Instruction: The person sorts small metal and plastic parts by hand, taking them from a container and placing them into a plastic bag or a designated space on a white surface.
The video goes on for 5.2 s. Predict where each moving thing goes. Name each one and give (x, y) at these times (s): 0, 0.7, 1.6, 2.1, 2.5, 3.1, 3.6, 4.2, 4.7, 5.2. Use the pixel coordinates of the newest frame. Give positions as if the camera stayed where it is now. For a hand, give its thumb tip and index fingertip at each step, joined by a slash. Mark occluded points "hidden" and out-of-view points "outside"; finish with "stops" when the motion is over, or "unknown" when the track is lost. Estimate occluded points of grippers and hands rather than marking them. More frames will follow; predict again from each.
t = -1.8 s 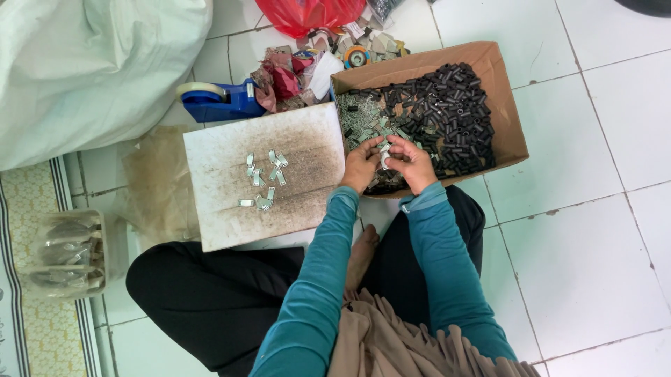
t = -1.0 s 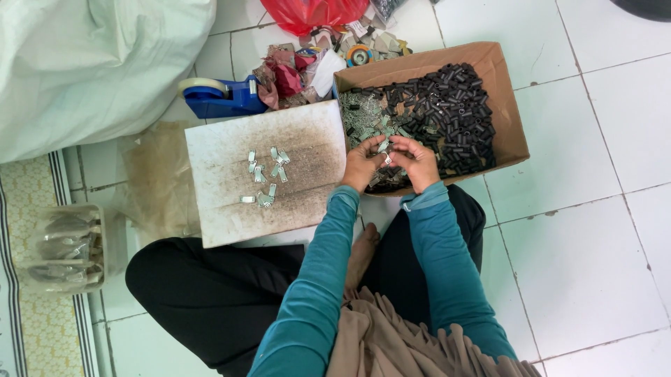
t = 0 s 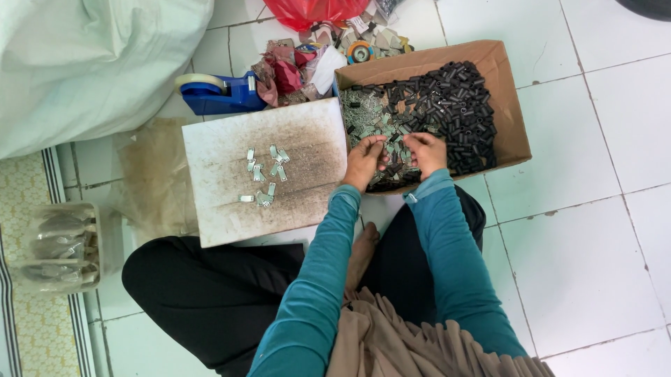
small clear plastic bag: hidden hidden hidden hidden hidden hidden (185, 188) (169, 190) (166, 193) (151, 205)
handful of small metal plates: (382, 156) (378, 157) (341, 185) (301, 197) stops
left hand: (379, 143)/(384, 139) (378, 138)/(386, 138) (325, 172)/(344, 170) (274, 194)/(286, 185) (268, 197)/(280, 183) (184, 227)/(179, 212) (190, 191)/(168, 184) (166, 184)/(169, 181) (133, 186)/(143, 181) (102, 204)/(103, 195)
right hand: (405, 137)/(407, 136) (388, 162)/(392, 159) (357, 175)/(352, 169) (310, 190)/(299, 177) (318, 193)/(304, 177) (267, 202)/(250, 201) (190, 199)/(176, 202) (189, 203)/(183, 187) (179, 202)/(180, 197) (171, 181)/(191, 185)

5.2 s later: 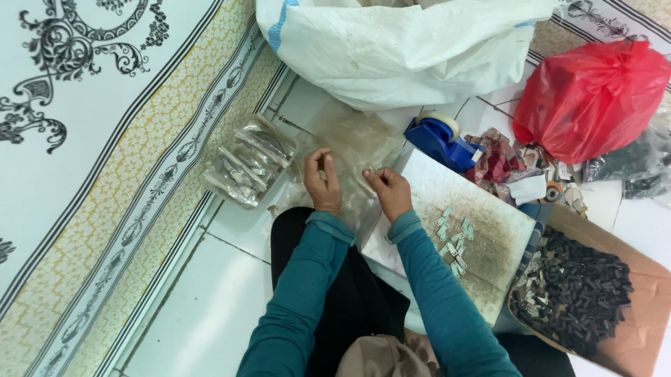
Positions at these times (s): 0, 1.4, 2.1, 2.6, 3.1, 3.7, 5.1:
small clear plastic bag: (346, 180) (430, 303) (460, 315) (454, 277) (490, 284) (463, 259) (563, 336)
left hand: (326, 156)/(327, 148) (420, 340)/(440, 324) (433, 332)/(458, 348) (426, 284)/(453, 271) (476, 271)/(503, 250) (446, 245)/(462, 226) (518, 334)/(553, 304)
right hand: (366, 172)/(370, 184) (441, 353)/(451, 360) (455, 267)/(453, 257) (427, 237)/(431, 234) (511, 272)/(522, 264) (484, 233)/(487, 226) (453, 218)/(458, 214)

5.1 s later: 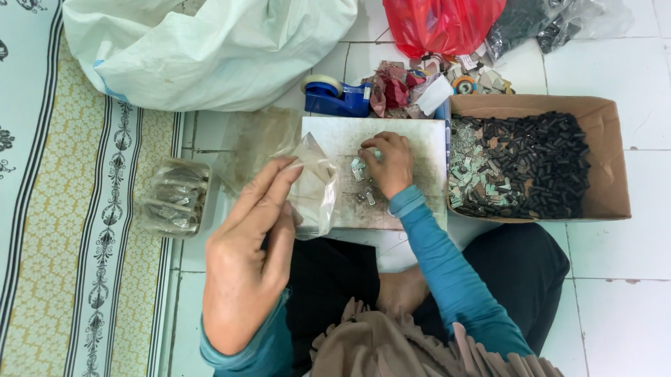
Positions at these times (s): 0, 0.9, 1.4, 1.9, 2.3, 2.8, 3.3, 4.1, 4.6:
small clear plastic bag: (315, 186) (328, 173) (312, 178) (327, 181) (323, 176) (327, 178) stops
small metal plate: (375, 155) (374, 139) hidden hidden hidden hidden hidden hidden hidden
small metal plate: hidden hidden hidden (367, 156) (369, 140) (351, 153) hidden hidden hidden
left hand: (288, 204)/(303, 167) (312, 180)/(319, 148) (290, 186)/(300, 149) (323, 186)/(329, 161) (303, 190)/(309, 156) (312, 180)/(318, 151) (311, 179)/(321, 150) (319, 187)/(327, 156) (323, 180)/(330, 150)
right hand: (362, 151)/(365, 146) (377, 139)/(382, 138) (370, 141)/(368, 137) (364, 164)/(367, 157) (374, 144)/(376, 142) (357, 155)/(353, 149) (363, 178)/(365, 169) (370, 177)/(375, 168) (375, 164)/(376, 162)

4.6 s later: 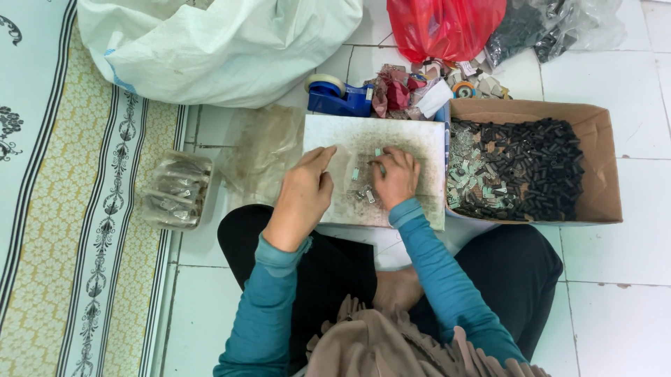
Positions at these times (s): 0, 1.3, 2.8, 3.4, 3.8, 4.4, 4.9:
small clear plastic bag: (335, 170) (329, 162) (332, 163) (349, 158) (332, 160) (327, 153) (352, 161)
small metal plate: hidden hidden (382, 170) (350, 155) hidden hidden hidden
small metal plate: hidden hidden (374, 152) (374, 152) (374, 152) (377, 153) (383, 136)
left hand: (327, 171)/(335, 143) (312, 171)/(320, 135) (320, 172)/(330, 133) (337, 162)/(343, 127) (313, 160)/(330, 138) (305, 157)/(320, 125) (330, 166)/(350, 134)
right hand: (376, 163)/(377, 161) (373, 161)/(375, 157) (386, 166)/(386, 163) (359, 156)/(361, 150) (378, 143)/(379, 136) (373, 159)/(380, 150) (377, 140)/(382, 128)

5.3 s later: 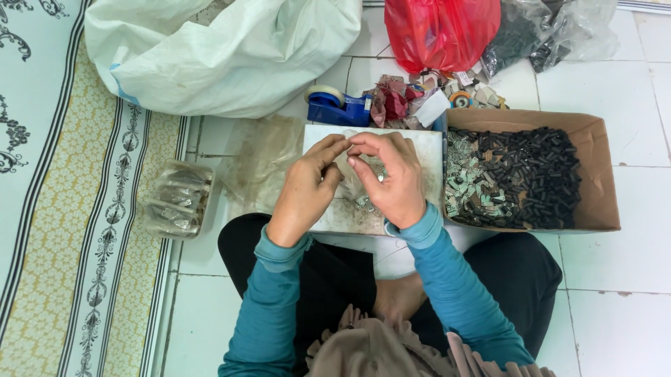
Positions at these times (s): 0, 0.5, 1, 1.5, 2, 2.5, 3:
small clear plastic bag: (348, 171) (334, 157) (339, 173) (340, 170) (344, 177) (343, 169) (336, 173)
small metal plate: hidden (388, 168) (390, 168) (387, 161) (343, 164) hidden hidden
left hand: (334, 163)/(349, 136) (315, 164)/(328, 132) (331, 173)/(341, 145) (329, 176)/(340, 147) (333, 177)/(346, 148) (314, 172)/(331, 139) (317, 171)/(327, 143)
right hand: (352, 156)/(350, 139) (399, 148)/(384, 123) (391, 173)/(396, 163) (390, 165)/(395, 162) (360, 163)/(347, 163) (391, 166)/(368, 176) (381, 187)/(374, 175)

